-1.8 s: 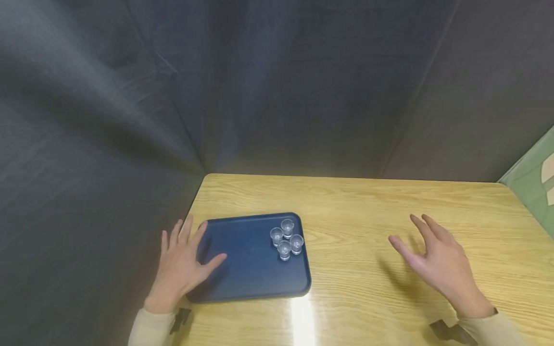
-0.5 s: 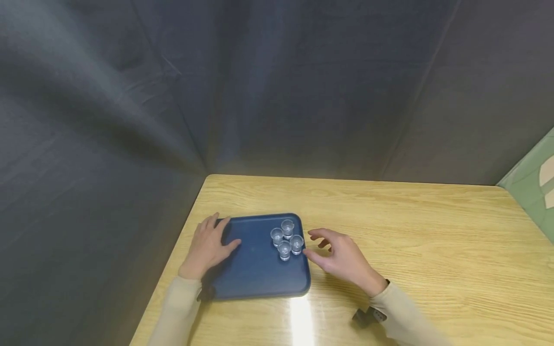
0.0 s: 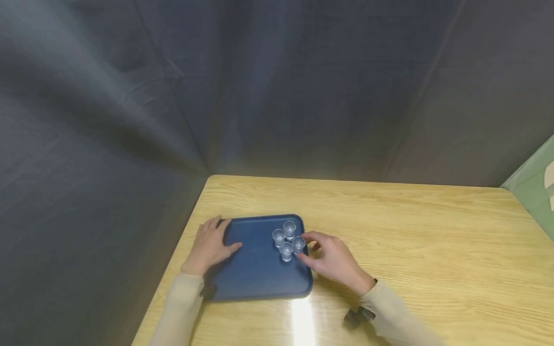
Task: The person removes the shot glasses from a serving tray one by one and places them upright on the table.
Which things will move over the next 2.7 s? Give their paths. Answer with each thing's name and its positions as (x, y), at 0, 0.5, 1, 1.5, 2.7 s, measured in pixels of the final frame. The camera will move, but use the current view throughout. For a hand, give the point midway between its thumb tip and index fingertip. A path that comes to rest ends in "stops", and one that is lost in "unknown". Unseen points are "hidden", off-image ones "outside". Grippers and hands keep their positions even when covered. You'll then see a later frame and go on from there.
clear shot glass: (299, 246) (298, 245) (299, 246) (298, 245) (312, 239)
right hand: (304, 247) (302, 245) (302, 245) (302, 245) (317, 240)

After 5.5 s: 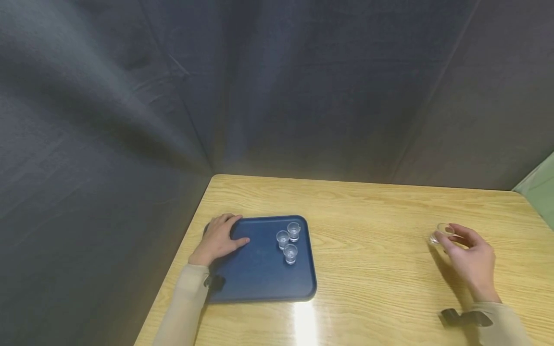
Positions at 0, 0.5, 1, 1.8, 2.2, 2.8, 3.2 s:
right hand: (447, 230) (448, 232) (450, 229) (436, 221) (413, 225) (385, 230) (366, 236)

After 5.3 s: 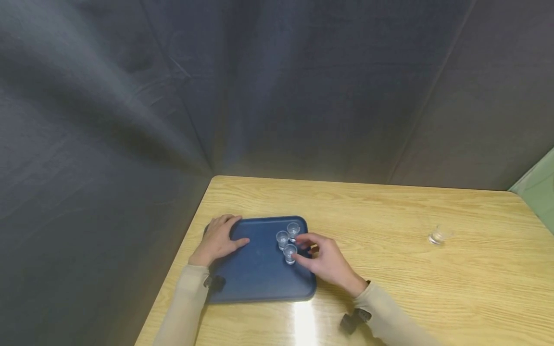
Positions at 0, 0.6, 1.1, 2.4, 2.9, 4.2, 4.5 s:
clear shot glass: (290, 254) (291, 254) (290, 254) (300, 250) (305, 250) (331, 247) hidden
right hand: (298, 249) (296, 254) (295, 254) (305, 249) (310, 249) (336, 248) unknown

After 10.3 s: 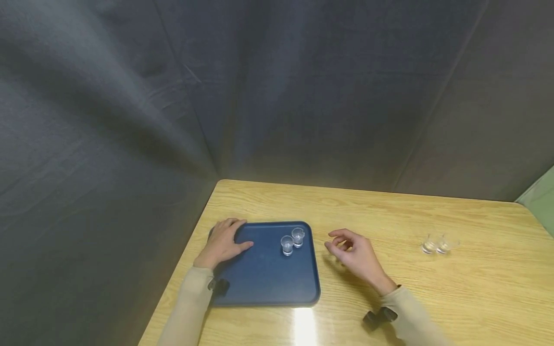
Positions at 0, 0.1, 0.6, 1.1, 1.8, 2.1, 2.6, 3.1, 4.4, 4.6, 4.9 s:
clear shot glass: (298, 236) (298, 236) (298, 236) (298, 236) (298, 236) (297, 236) (297, 236) (298, 237) (303, 236) (307, 238) (316, 238)
right hand: (334, 241) (330, 242) (320, 242) (313, 240) (306, 240) (304, 239) (302, 237) (303, 238) (309, 237) (312, 238) (321, 237)

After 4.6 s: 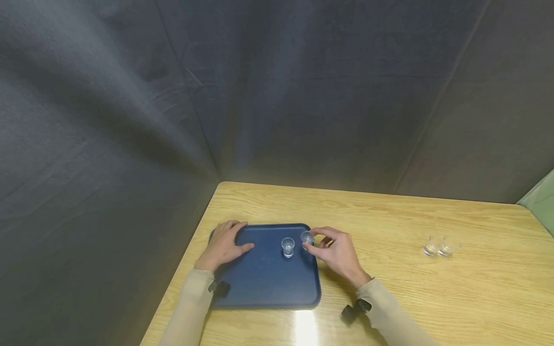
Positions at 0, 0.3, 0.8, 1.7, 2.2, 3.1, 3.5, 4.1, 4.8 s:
clear shot glass: (307, 240) (316, 240) (331, 238) (352, 241) (368, 244) (412, 249) (431, 253) (443, 255) (449, 256)
right hand: (313, 240) (322, 239) (336, 236) (359, 238) (376, 241) (421, 247) (439, 249) (451, 252) (458, 254)

